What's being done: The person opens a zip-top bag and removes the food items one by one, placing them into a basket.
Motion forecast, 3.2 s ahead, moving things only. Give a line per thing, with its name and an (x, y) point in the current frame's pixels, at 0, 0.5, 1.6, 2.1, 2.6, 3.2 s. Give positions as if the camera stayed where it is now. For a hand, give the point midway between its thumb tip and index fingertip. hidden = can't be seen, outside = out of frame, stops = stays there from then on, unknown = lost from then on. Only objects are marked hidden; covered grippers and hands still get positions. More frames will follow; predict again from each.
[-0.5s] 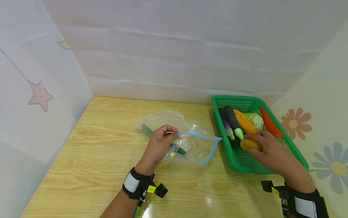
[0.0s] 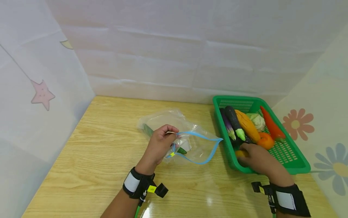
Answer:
green cucumber: (152, 133) (152, 133) (152, 133) (150, 130) (158, 127) (168, 123)
right hand: (243, 155) (244, 153) (173, 149) (169, 146) unknown

